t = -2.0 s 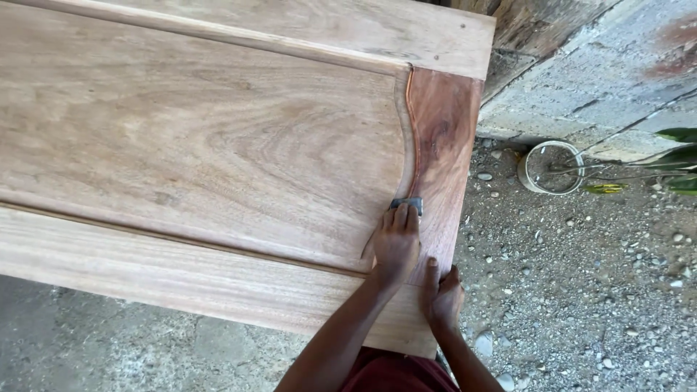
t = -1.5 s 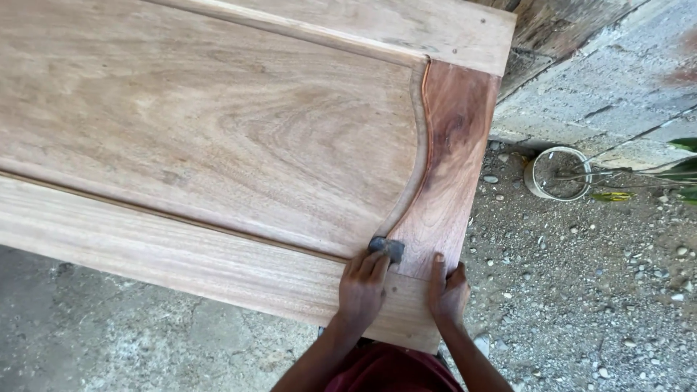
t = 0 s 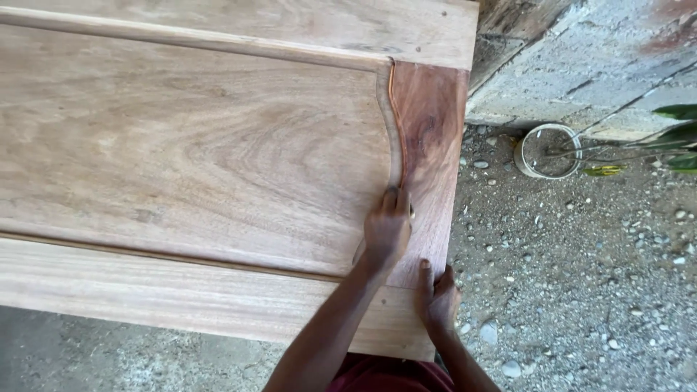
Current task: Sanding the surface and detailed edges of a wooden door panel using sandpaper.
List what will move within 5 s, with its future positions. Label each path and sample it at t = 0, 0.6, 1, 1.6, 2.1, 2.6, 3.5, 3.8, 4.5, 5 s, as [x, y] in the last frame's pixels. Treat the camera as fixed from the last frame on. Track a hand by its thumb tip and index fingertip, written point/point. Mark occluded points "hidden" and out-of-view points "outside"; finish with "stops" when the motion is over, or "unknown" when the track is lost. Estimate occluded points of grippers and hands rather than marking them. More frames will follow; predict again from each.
folded grey sandpaper: [408, 209] [414, 193] [373, 263] [418, 167] [375, 241] [398, 214] [399, 173] [383, 242] [387, 203] [399, 204]
left hand: [405, 203]/[403, 197] [411, 186]/[408, 177] [372, 275]/[372, 258] [422, 165]/[417, 158] [378, 257]/[377, 240] [395, 222]/[400, 212] [398, 171]/[396, 164] [388, 238]/[389, 227] [393, 204]/[389, 199] [404, 211]/[396, 203]
right hand: [425, 263]/[433, 276] [421, 265]/[430, 276] [424, 264]/[432, 280] [422, 264]/[430, 273] [421, 266]/[429, 277] [421, 265]/[428, 276] [424, 270]/[430, 281] [401, 255]/[403, 241] [417, 229]/[437, 216] [427, 215]/[455, 202]

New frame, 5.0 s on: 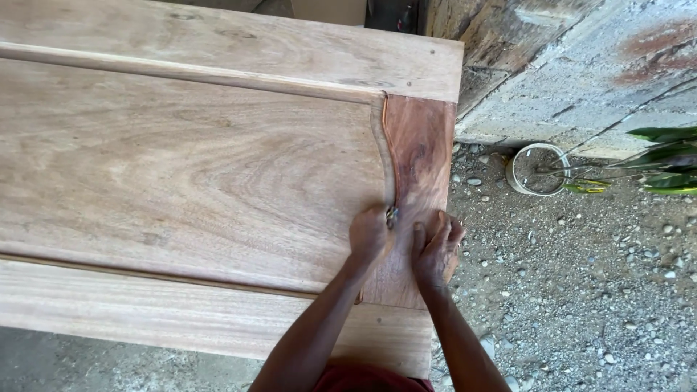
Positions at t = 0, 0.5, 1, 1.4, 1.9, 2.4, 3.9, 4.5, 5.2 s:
folded grey sandpaper: [391, 216] [394, 198] [396, 196] [396, 202] [396, 212] [403, 194] [381, 252] [385, 247] [381, 239]
left hand: [396, 222]/[388, 214] [399, 202]/[392, 198] [400, 197]/[391, 197] [401, 198]/[397, 201] [400, 212]/[395, 208] [405, 208]/[400, 193] [380, 261]/[379, 254] [389, 252]/[383, 243] [384, 251]/[383, 238]

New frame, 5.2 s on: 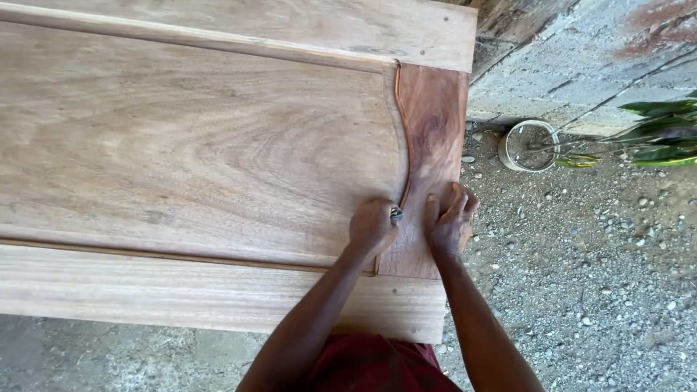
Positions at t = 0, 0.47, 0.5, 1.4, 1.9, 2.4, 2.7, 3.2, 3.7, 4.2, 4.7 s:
folded grey sandpaper: [395, 213] [393, 214] [393, 215] [391, 227] [392, 231] [391, 233] [394, 229] [405, 202] [402, 212] [410, 178] [411, 179]
left hand: [398, 225]/[398, 213] [394, 221]/[389, 210] [393, 220]/[389, 211] [390, 235]/[388, 222] [389, 227]/[388, 221] [393, 241]/[389, 226] [396, 226]/[393, 220] [406, 208]/[402, 198] [406, 214]/[403, 202] [411, 188]/[407, 177] [417, 186]/[410, 169]

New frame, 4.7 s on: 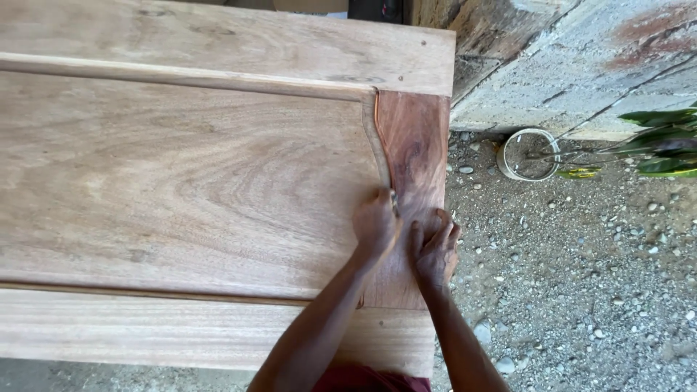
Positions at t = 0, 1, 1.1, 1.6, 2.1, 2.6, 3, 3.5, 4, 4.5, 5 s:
folded grey sandpaper: [393, 201] [392, 160] [395, 169] [398, 207] [367, 282] [373, 271] [382, 246] [391, 234] [394, 230] [393, 227] [398, 214]
left hand: [399, 208]/[391, 192] [392, 164]/[388, 162] [399, 167]/[392, 167] [399, 213]/[390, 204] [365, 289]/[364, 275] [376, 268]/[372, 258] [383, 256]/[382, 245] [389, 246]/[386, 237] [392, 238]/[388, 230] [390, 240]/[385, 229] [395, 219]/[392, 213]
right hand: [416, 223]/[443, 210] [419, 225]/[444, 211] [420, 225]/[445, 212] [420, 224]/[448, 212] [418, 219]/[443, 205] [419, 216]/[444, 201] [421, 217]/[445, 202] [421, 216]/[447, 202] [423, 217]/[448, 202] [419, 211]/[446, 195] [417, 212]/[445, 197]

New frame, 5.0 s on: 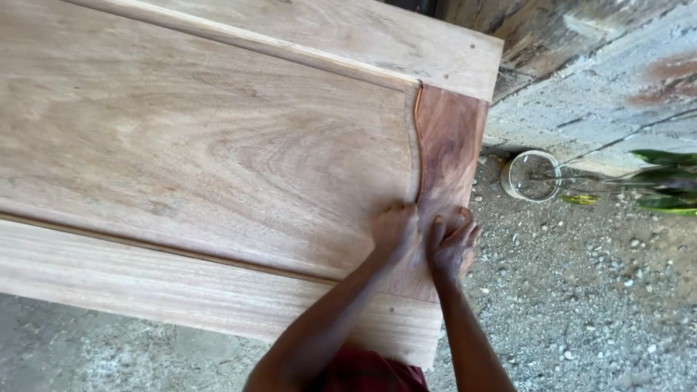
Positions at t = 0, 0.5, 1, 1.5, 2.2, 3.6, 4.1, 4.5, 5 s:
folded grey sandpaper: [416, 218] [393, 237] [369, 258] [378, 269] [388, 254] [384, 268] [404, 241] [402, 242] [385, 270]
left hand: [413, 223]/[411, 216] [417, 217]/[414, 210] [374, 258]/[369, 249] [380, 273]/[379, 266] [391, 258]/[386, 245] [385, 272]/[379, 260] [406, 255]/[401, 240] [396, 252]/[399, 240] [381, 279]/[381, 268]

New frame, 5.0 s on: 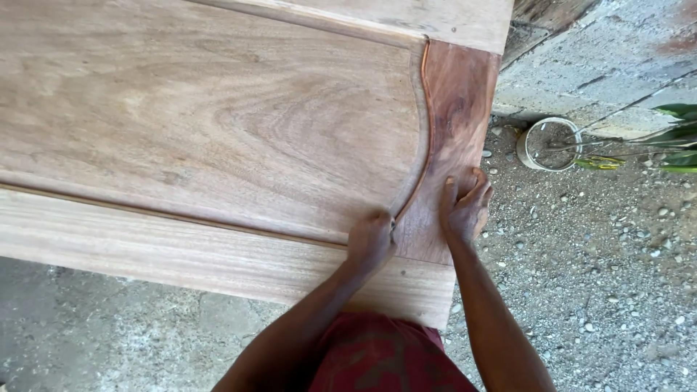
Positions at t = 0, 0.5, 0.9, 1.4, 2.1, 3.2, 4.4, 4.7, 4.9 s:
folded grey sandpaper: [392, 228] [389, 242] [387, 248] [389, 251] [402, 255] [409, 203] [406, 208] [407, 207] [419, 189]
left hand: [388, 237]/[388, 225] [385, 252]/[384, 238] [384, 257]/[385, 243] [385, 259]/[386, 247] [399, 259]/[399, 245] [405, 209]/[406, 202] [404, 209]/[403, 198] [406, 212]/[403, 202] [417, 192]/[414, 187]

